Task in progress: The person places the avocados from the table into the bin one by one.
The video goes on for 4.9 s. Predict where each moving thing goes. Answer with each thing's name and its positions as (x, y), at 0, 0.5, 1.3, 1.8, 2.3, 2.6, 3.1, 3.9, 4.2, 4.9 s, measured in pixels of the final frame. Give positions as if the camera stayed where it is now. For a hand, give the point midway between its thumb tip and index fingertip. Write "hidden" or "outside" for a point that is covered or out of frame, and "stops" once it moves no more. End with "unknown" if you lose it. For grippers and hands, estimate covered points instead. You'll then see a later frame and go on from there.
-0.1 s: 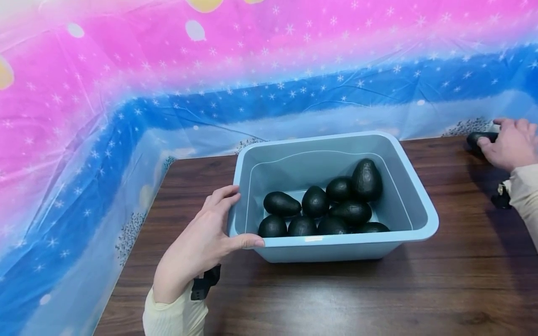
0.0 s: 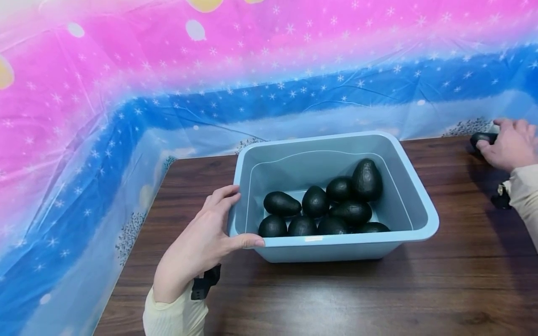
dark green avocado: (486, 143) (484, 143) (486, 149) (493, 142) (504, 123) (505, 110) (487, 101) (442, 125) (428, 138) (395, 160)
right hand: (475, 131) (475, 140) (475, 149) (479, 138) (486, 117) (487, 104) (466, 94) (422, 124) (406, 140) (377, 163)

